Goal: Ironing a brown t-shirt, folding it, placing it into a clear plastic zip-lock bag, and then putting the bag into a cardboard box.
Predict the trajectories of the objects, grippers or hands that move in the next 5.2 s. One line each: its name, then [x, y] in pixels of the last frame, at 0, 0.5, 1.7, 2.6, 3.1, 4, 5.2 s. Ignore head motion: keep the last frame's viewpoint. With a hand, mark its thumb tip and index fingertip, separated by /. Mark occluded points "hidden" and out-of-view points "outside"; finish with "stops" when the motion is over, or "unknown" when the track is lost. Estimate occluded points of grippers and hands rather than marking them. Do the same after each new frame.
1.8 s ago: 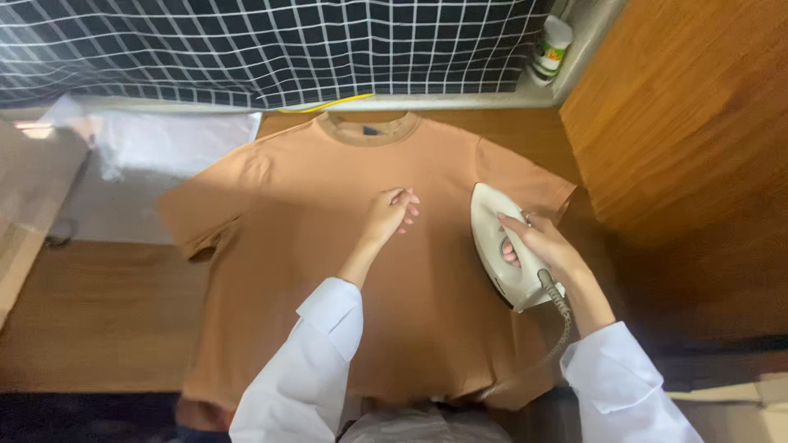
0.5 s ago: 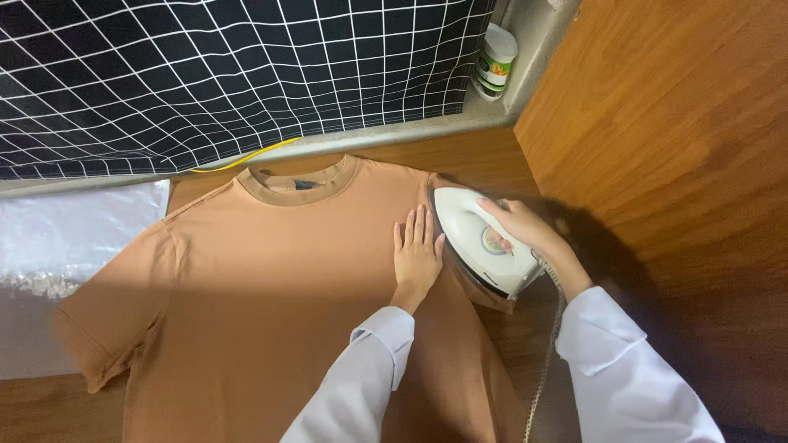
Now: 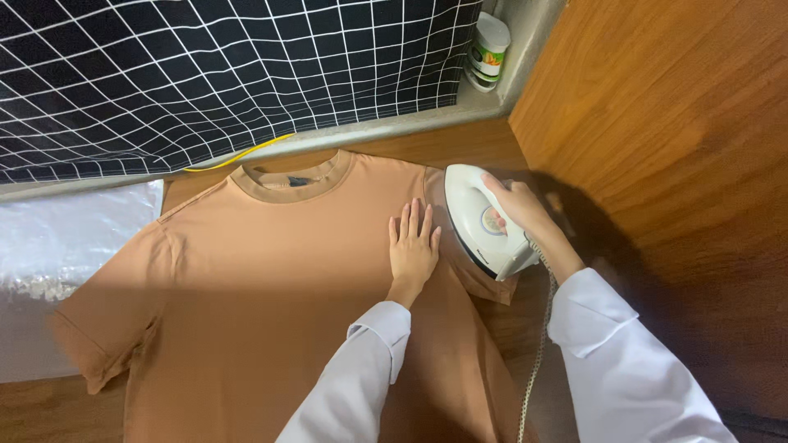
white clothes iron: [486, 223] [510, 229] [475, 230] [517, 250] [431, 308] outside outside
left hand: [439, 230]/[430, 208] [439, 231]/[430, 208] [439, 227]/[429, 206] [437, 229]/[428, 206] [411, 242]/[414, 254] outside outside
right hand: [479, 178]/[491, 195] [508, 184]/[518, 201] [468, 187]/[478, 205] [514, 205]/[524, 225] [419, 256]/[432, 255] [207, 414]/[224, 399] outside/[467, 441]

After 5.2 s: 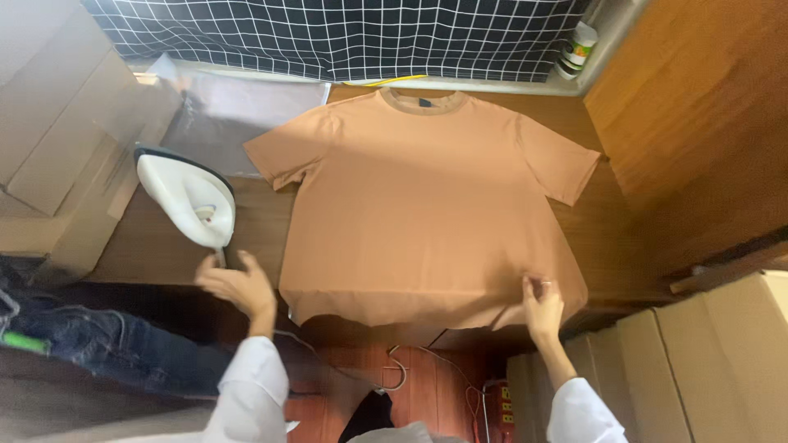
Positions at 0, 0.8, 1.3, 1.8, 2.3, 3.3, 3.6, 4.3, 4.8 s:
brown t-shirt: [425, 207] [430, 212] [437, 199] [432, 179] stops
left hand: [239, 256]/[211, 257] [279, 260]/[273, 264] [280, 184]/[272, 182] [377, 193]/[376, 183] [368, 207]/[359, 193] [299, 221]/[288, 231] [299, 222]/[286, 231] [296, 216]/[291, 220] [360, 193]/[354, 182]
right hand: [526, 276]/[530, 276] [581, 270]/[589, 278] [598, 203]/[603, 200] [483, 197]/[490, 194] [500, 220]/[503, 201] [575, 226]/[590, 234] [568, 238]/[583, 244] [494, 251]/[517, 213] [476, 214]/[481, 195]

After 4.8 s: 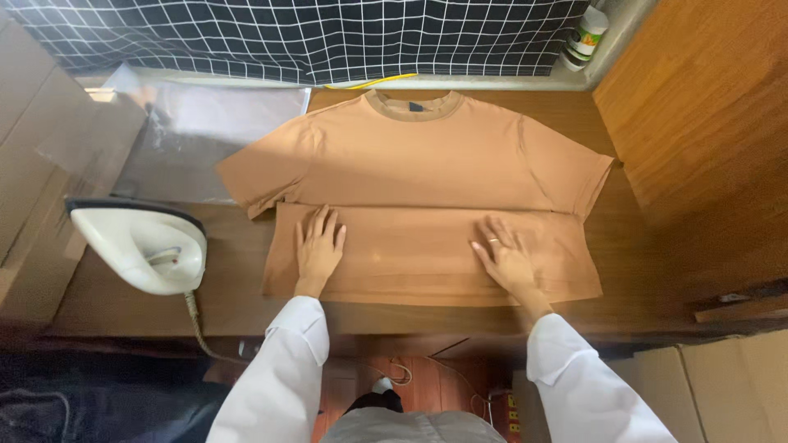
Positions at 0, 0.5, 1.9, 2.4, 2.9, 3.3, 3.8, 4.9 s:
white clothes iron: [143, 245] [143, 245] [138, 242] [233, 269] [377, 271] [409, 272] [445, 270] [593, 279]
left hand: [343, 228]/[335, 214] [344, 232]/[329, 213] [164, 261]/[155, 267] [221, 220]/[239, 234] [373, 235]/[373, 235] [371, 238]/[371, 230] [392, 239]/[379, 224] [393, 240]/[379, 223]
right hand: [475, 247]/[480, 223] [553, 240]/[565, 228] [416, 248]/[409, 242] [321, 252]/[316, 246] [361, 234]/[377, 241] [400, 238]/[415, 238] [441, 232]/[438, 215] [586, 236]/[586, 223]

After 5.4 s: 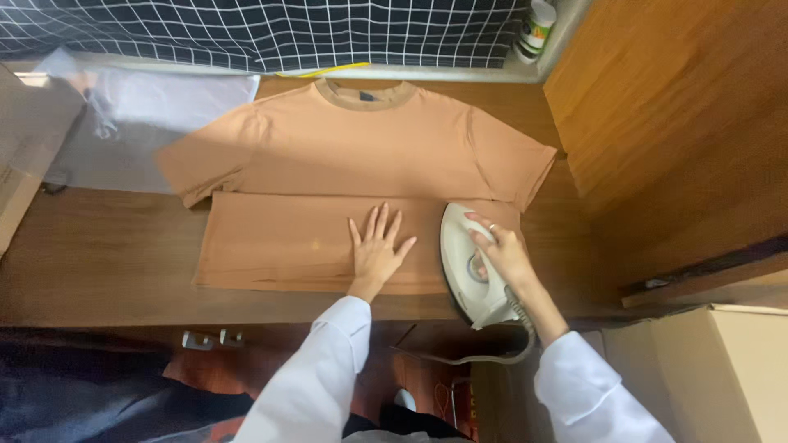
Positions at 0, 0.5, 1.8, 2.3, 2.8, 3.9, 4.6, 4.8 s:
white clothes iron: [478, 266] [533, 273] [544, 269] [484, 254] [415, 260] [245, 267] [298, 246] [255, 248]
left hand: [416, 240]/[401, 213] [412, 246]/[396, 216] [465, 265]/[459, 235] [471, 211]/[469, 224] [439, 237]/[421, 226] [228, 240]/[218, 247] [296, 219]/[284, 217] [248, 220]/[234, 221]
right hand: [469, 234]/[468, 220] [532, 240]/[531, 224] [543, 233]/[544, 218] [501, 201]/[477, 217] [449, 214]/[453, 213] [425, 231]/[432, 210] [360, 241]/[358, 219] [359, 240]/[356, 218]

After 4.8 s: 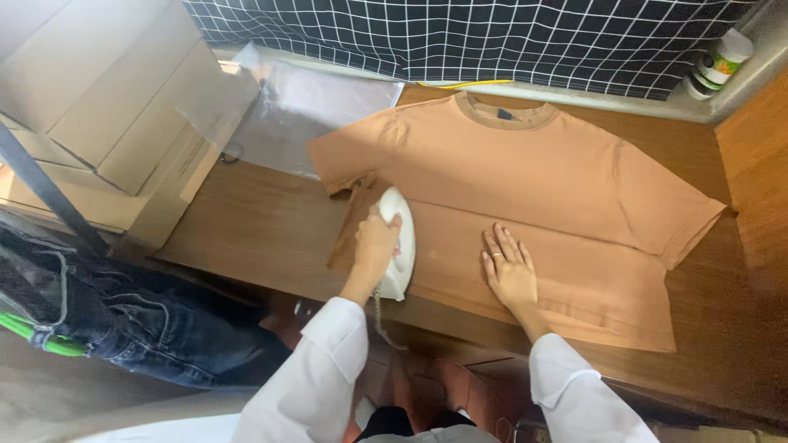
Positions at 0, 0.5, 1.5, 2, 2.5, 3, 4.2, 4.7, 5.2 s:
white clothes iron: [394, 244] [345, 241] [242, 181] [236, 188] [242, 181] stops
brown t-shirt: [501, 215] [501, 215] [501, 215] [501, 215] [501, 215] [501, 215] [497, 193] [502, 207] [483, 279]
left hand: [396, 218]/[379, 215] [348, 215]/[331, 208] [244, 194]/[230, 201] [233, 212]/[221, 215] [262, 194]/[236, 187] [382, 139]/[378, 134] [441, 107]/[430, 105] [426, 112]/[414, 115] [385, 200]/[374, 205]
right hand: [485, 256]/[485, 234] [484, 255]/[483, 232] [465, 244]/[483, 227] [462, 244]/[482, 227] [461, 250]/[482, 230] [539, 213]/[551, 194] [579, 134]/[592, 135] [608, 147]/[621, 150] [598, 270]/[607, 284]

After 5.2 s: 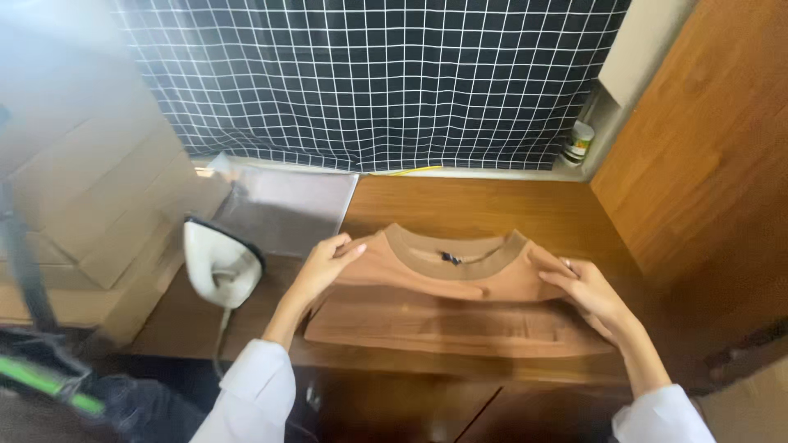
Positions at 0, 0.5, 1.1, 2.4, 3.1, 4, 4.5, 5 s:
brown t-shirt: [449, 298] [453, 414] outside outside outside outside outside outside
left hand: [362, 248]/[353, 255] [317, 360]/[311, 368] [378, 426]/[379, 412] outside outside outside outside outside
right hand: [529, 274]/[538, 283] [606, 417]/[600, 411] outside outside outside outside outside [682, 428]/[694, 433]

